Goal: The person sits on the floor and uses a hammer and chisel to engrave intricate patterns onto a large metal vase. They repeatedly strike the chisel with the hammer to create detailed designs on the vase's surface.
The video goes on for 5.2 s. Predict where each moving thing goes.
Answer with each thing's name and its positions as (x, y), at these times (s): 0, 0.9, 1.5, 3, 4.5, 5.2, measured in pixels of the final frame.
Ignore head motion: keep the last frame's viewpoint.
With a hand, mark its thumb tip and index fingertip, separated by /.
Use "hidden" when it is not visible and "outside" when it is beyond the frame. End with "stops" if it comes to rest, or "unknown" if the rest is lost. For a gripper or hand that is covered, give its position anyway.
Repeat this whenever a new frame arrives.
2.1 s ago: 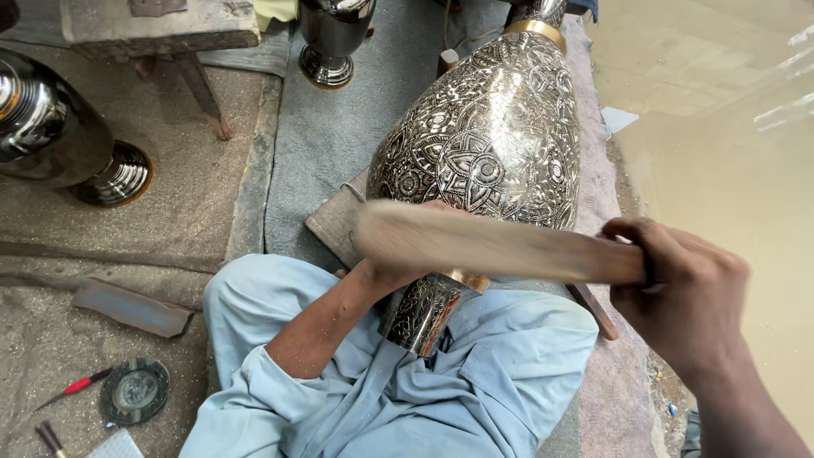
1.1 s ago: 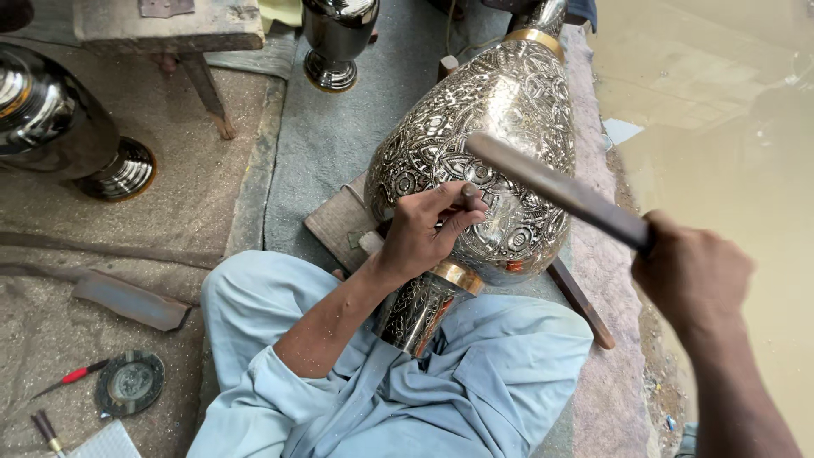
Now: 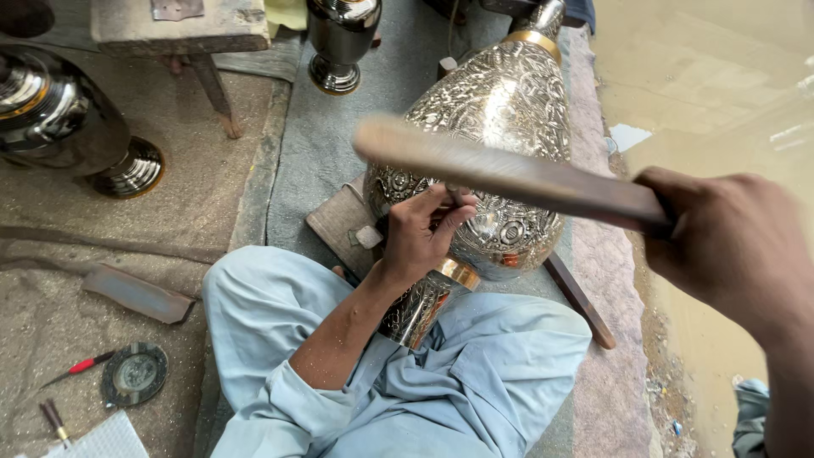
flat wooden mallet stick: (541, 183) (549, 207) (511, 220) (481, 276) (673, 168) (659, 195)
small metal chisel: (455, 195) (441, 223) (432, 240) (440, 234) (504, 188) (506, 190)
left hand: (472, 210)/(469, 199) (467, 216)/(461, 205) (464, 225)/(458, 213) (462, 250)/(464, 230) (511, 207)/(503, 193) (509, 210)/(503, 196)
right hand: (665, 231)/(662, 223) (667, 254)/(650, 234) (642, 246)/(639, 236) (599, 259)/(598, 244) (641, 248)/(653, 233) (658, 266)/(666, 251)

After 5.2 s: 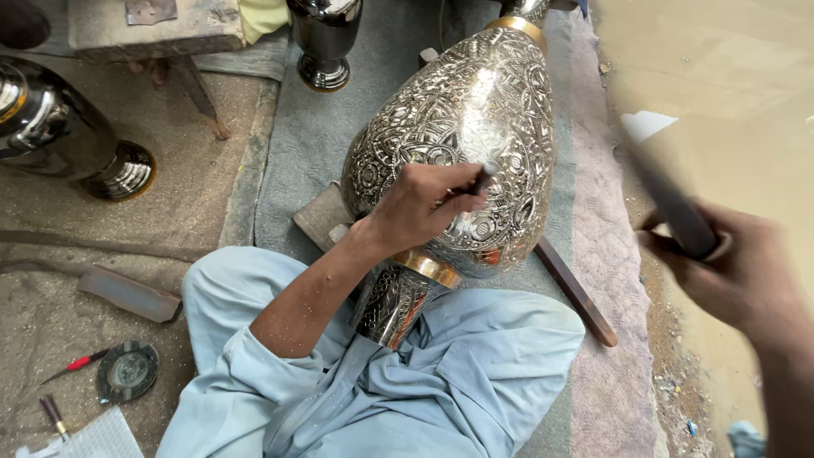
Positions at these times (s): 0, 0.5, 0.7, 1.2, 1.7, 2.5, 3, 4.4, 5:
flat wooden mallet stick: (655, 178) (604, 208) (582, 198) (539, 199) (655, 169) (568, 227) (542, 235) (453, 405) (437, 363)
small metal chisel: (482, 181) (484, 191) (485, 187) (477, 202) (480, 206) (482, 212) (476, 224) (311, 166) (306, 155)
left hand: (485, 202)/(480, 188) (491, 208)/(490, 187) (487, 209)/(490, 190) (483, 219)/(485, 200) (479, 223)/(490, 196) (479, 228)/(494, 207) (478, 239)/(489, 217) (324, 163)/(327, 166) (363, 143)/(375, 156)
right hand: (655, 255)/(664, 238) (640, 267)/(644, 246) (625, 264)/(619, 247) (590, 251)/(591, 231) (597, 256)/(597, 241) (610, 277)/(607, 265) (610, 303)/(603, 272) (494, 419)/(495, 411) (593, 210)/(590, 209)

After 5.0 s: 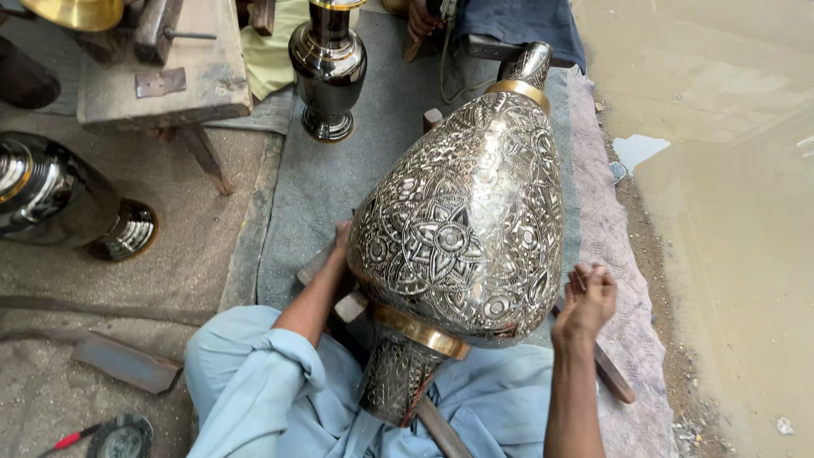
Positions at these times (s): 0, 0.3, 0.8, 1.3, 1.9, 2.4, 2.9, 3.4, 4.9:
flat wooden mallet stick: (445, 434) (445, 434) (445, 434) (473, 456) (579, 404) (562, 343) (555, 350) (498, 346) (476, 416)
small metal chisel: (308, 211) (304, 204) (299, 194) (405, 231) (452, 218) (472, 252) (476, 253) (469, 257) (457, 282)
left hand: (365, 195)/(377, 208) (366, 189)/(369, 222) (319, 203)/(301, 183) (415, 253)/(408, 240) (469, 236)/(463, 222) (476, 280)/(485, 247) (480, 275)/(483, 248) (477, 279)/(477, 257) (470, 296)/(466, 280)
right hand: (600, 267)/(596, 264) (567, 261)/(542, 252) (550, 322)/(550, 316) outside (530, 448)/(541, 435) (582, 362)/(597, 366) (642, 318)/(645, 299) (647, 315)/(640, 298) (652, 345)/(646, 334)

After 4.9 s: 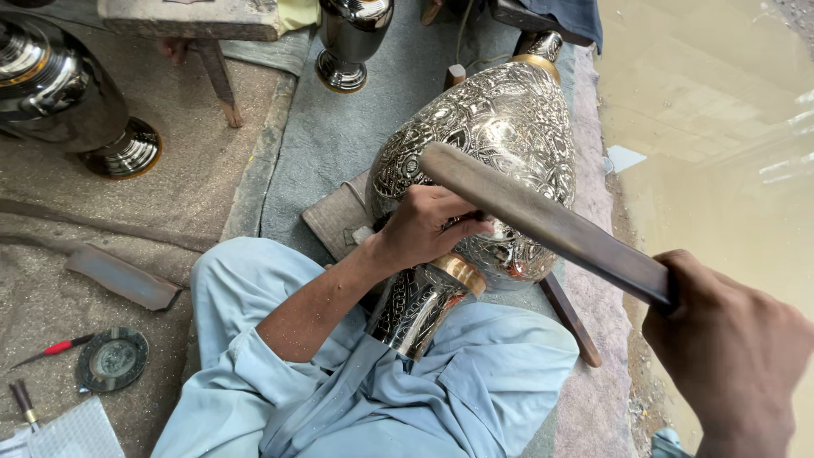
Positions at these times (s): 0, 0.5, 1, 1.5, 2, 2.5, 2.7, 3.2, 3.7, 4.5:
flat wooden mallet stick: (566, 235) (579, 241) (618, 262) (535, 242) (581, 257) (599, 286) (721, 329) (599, 293) (576, 300) (584, 287)
small metal chisel: (481, 216) (482, 219) (472, 213) (503, 205) (537, 197) (560, 234) (557, 238) (554, 247) (554, 253) (550, 256)
left hand: (492, 230)/(489, 215) (487, 229)/(489, 214) (476, 227)/(477, 210) (471, 227)/(472, 220) (542, 221)/(536, 198) (542, 258)/(574, 232) (539, 260)/(573, 239) (530, 263)/(551, 249) (528, 264)/(549, 253) (526, 267)/(548, 255)
right hand: (650, 285)/(645, 277) (643, 289)/(646, 258) (656, 288)/(645, 253) (632, 278)/(628, 266) (558, 298)/(569, 314) (548, 319)/(558, 320) (575, 332)/(582, 326) (562, 339)/(572, 334) (553, 355)/(562, 350) (557, 331)/(572, 330)

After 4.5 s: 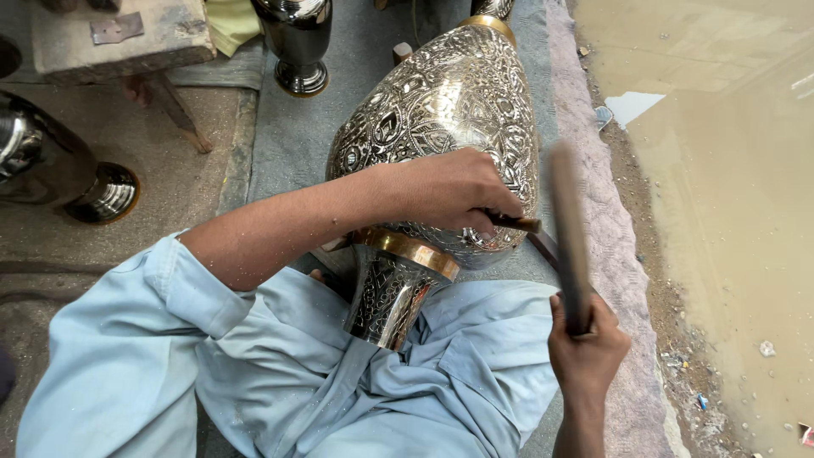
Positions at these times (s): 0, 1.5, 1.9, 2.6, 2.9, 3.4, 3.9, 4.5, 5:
flat wooden mallet stick: (571, 248) (560, 261) (555, 266) (576, 274) (557, 204) (522, 106) (468, 162) (364, 213) (478, 194)
small metal chisel: (513, 221) (508, 239) (504, 241) (371, 181) (381, 203) (382, 206) hidden hidden hidden
left hand: (490, 238)/(510, 221) (485, 242)/(493, 237) (482, 242)/(492, 236) (394, 179)/(389, 174) (400, 205)/(387, 187) (403, 206)/(390, 200) (412, 207)/(403, 201) (405, 214)/(391, 206) (423, 220)/(412, 214)
right hand: (551, 298)/(566, 294) (534, 302)/(550, 299) (533, 300)/(542, 297) (527, 273)/(538, 272) (562, 225)/(578, 221) (510, 174)/(556, 147) (497, 166)/(499, 154) (429, 202)/(396, 180) (485, 184)/(504, 182)

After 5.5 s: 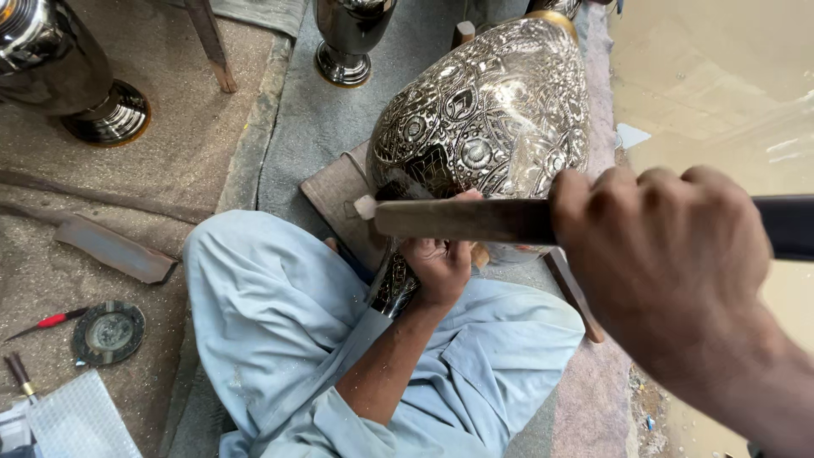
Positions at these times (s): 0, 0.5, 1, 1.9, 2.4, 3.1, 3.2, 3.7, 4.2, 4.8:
flat wooden mallet stick: (585, 223) (492, 252) (531, 256) (561, 180) (506, 121) (488, 197) (518, 209) (536, 208) (542, 220) (585, 247)
small metal chisel: hidden (438, 220) (447, 220) (424, 170) (433, 167) (426, 192) (425, 195) (421, 211) (423, 210) (498, 164)
left hand: (466, 220)/(463, 200) (479, 230)/(480, 211) (482, 228)/(471, 215) (442, 166)/(435, 159) (452, 179)/(445, 165) (441, 193)/(430, 185) (445, 195)/(439, 189) (446, 199)/(442, 194) (441, 195)/(443, 188) (505, 183)/(506, 160)
right hand: (571, 216)/(630, 236) (559, 242)/(549, 227) (533, 220)/(525, 201) (593, 244)/(592, 180) (586, 214)/(579, 129) (537, 257)/(498, 193) (547, 262)/(510, 200) (575, 240)/(508, 181) (592, 256)/(551, 196) (557, 313)/(589, 286)

